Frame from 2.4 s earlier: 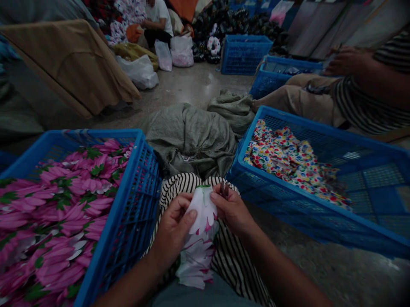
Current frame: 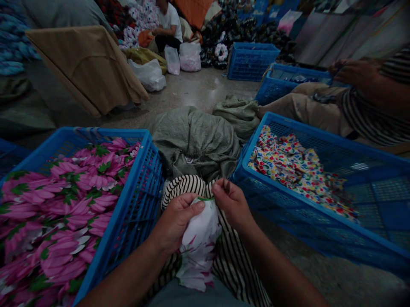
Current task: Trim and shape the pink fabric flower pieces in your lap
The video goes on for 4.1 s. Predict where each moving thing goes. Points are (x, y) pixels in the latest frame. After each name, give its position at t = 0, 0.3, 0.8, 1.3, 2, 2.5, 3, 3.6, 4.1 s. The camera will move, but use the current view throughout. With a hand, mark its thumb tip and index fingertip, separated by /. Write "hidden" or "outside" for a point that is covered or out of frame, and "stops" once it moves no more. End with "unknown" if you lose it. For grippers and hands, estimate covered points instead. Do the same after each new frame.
pink and white fabric flower piece with green base: (202, 222) (201, 219) (201, 222) (206, 223) (203, 207) (199, 215) (202, 222) (206, 218) (213, 198)
small metal thread snips: (225, 185) (215, 198) (214, 200) (222, 198) (233, 195) (208, 205) (203, 206) (214, 199) (231, 191)
left hand: (208, 203)/(207, 205) (207, 199)/(207, 200) (212, 202)/(210, 204) (213, 207)/(211, 207) (201, 193)/(201, 193) (208, 201)/(207, 207) (210, 209)/(205, 220) (213, 209)/(211, 219) (207, 200)/(202, 185)
right hand: (217, 187)/(217, 196) (220, 204)/(216, 205) (218, 204)/(214, 204) (220, 198)/(218, 198) (221, 196)/(222, 204) (208, 211)/(205, 205) (210, 209)/(210, 206) (219, 199)/(216, 201) (219, 194)/(223, 201)

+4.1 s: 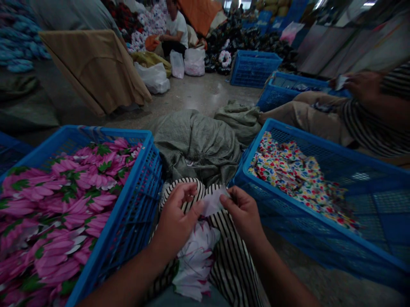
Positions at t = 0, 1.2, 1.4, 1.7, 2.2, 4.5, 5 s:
small metal thread snips: (231, 195) (242, 189) (241, 189) (240, 194) (234, 197) hidden hidden
left hand: (207, 204)/(203, 188) (207, 204)/(209, 201) (206, 205)/(207, 202) (206, 206)/(201, 204) (218, 215)/(215, 220) unknown
right hand: (219, 198)/(223, 205) (228, 189)/(229, 194) (227, 189)/(229, 195) (226, 191)/(228, 197) (223, 195)/(222, 200) unknown

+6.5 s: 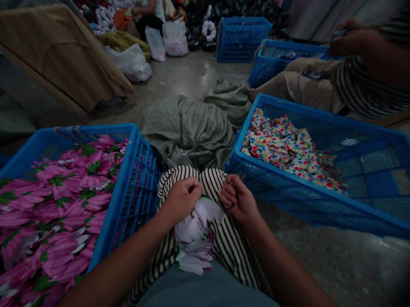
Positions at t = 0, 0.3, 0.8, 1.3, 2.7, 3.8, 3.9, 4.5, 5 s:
pink and white fabric flower piece with green base: (206, 211) (210, 190) (207, 206) (202, 199) (203, 205) (209, 198) (210, 198) (202, 201) (204, 199)
small metal thread snips: hidden (230, 185) (232, 177) (228, 177) (218, 194) (230, 182) (231, 181) (231, 186) (225, 190)
left hand: (203, 187)/(202, 196) (197, 174)/(196, 178) (206, 190)/(201, 196) (203, 187)/(199, 188) (197, 204)/(207, 203) (202, 185)/(198, 191) (201, 185)/(197, 193) (203, 184)/(208, 186) (202, 184)/(204, 183)
right hand: (232, 177)/(228, 182) (214, 185)/(213, 185) (221, 183)/(214, 182) (212, 179)/(216, 184) (221, 192)/(219, 203) (220, 186)/(221, 188) (220, 185)/(221, 188) (217, 187)/(214, 189) (219, 189)/(217, 185)

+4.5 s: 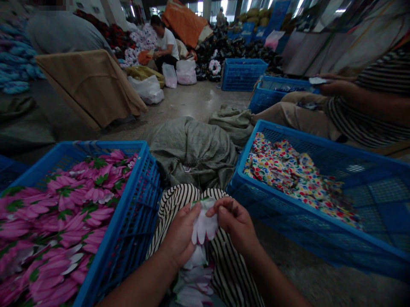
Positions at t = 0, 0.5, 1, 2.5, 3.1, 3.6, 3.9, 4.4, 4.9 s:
pink and white fabric flower piece with green base: (205, 221) (206, 219) (206, 224) (210, 237) (212, 232) (211, 240) (213, 230) (218, 220) (207, 224)
small metal thread snips: (233, 207) (228, 211) (222, 215) (220, 216) (220, 214) (221, 216) hidden hidden hidden
left hand: (207, 204)/(210, 206) (205, 203)/(207, 203) (207, 206)/(207, 207) (212, 211)/(211, 216) (212, 216)/(212, 222) (213, 217)/(211, 224) (209, 207)/(208, 213) (216, 220)/(213, 209) (201, 210)/(206, 213)
right hand: (220, 208)/(216, 210) (222, 210)/(220, 205) (217, 223)/(208, 204) (218, 221)/(216, 214) (219, 220)/(217, 215) (223, 218)/(220, 215) (231, 213)/(228, 203) (223, 219)/(223, 214) (233, 222)/(226, 211)

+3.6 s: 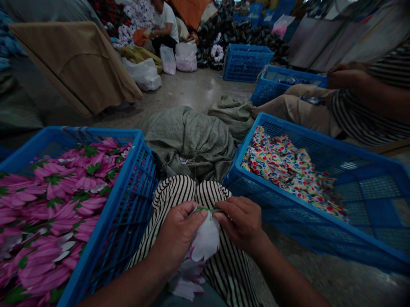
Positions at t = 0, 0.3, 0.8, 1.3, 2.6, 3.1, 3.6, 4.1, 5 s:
pink and white fabric flower piece with green base: (205, 234) (208, 224) (214, 214) (202, 218) (200, 222) (203, 219) (200, 200) (200, 213) (201, 218)
small metal thread snips: (217, 210) hidden hidden hidden hidden hidden (229, 202) hidden hidden
left hand: (208, 211)/(206, 218) (205, 201)/(204, 206) (212, 214)/(209, 203) (196, 204)/(201, 206) (200, 201)/(200, 213) (201, 199)/(204, 204) (192, 198)/(194, 194) (199, 204)/(202, 200) (198, 207)/(208, 202)
right hand: (219, 212)/(216, 208) (227, 207)/(224, 197) (219, 213)/(219, 208) (229, 217)/(222, 204) (224, 223)/(222, 196) (214, 210)/(210, 211) (219, 202)/(218, 209) (214, 193)/(214, 212) (210, 205)/(208, 202)

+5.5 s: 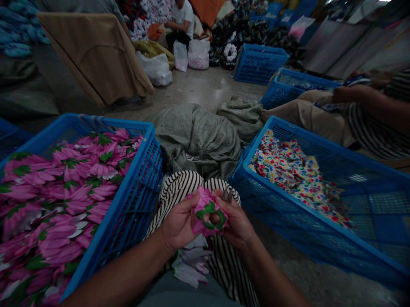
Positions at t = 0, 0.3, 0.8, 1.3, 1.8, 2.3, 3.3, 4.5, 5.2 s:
pink and white fabric flower piece with green base: (209, 214) (185, 201) hidden hidden hidden hidden hidden hidden hidden
small metal thread snips: hidden hidden hidden (251, 194) (252, 198) (251, 199) (253, 206) (253, 224) (253, 220)
bunch of white and pink fabric flower pieces: (192, 260) (192, 260) (192, 260) (200, 244) (218, 236) (216, 235) (225, 219) (205, 236) (205, 236)
left hand: (205, 194)/(213, 197) (175, 178)/(180, 186) (174, 210)/(177, 204) (200, 241)/(202, 244) (208, 221)/(212, 204) (205, 219)/(208, 220) (214, 230)/(212, 238) (146, 234)/(145, 237) (210, 217)/(217, 202)
right hand: (216, 198)/(214, 196) (216, 196)/(214, 195) (238, 187)/(238, 188) (242, 193)/(243, 194) (239, 196)/(239, 199) (239, 198)/(240, 202) (239, 205)/(234, 204) (238, 229)/(238, 230) (235, 219)/(233, 219)

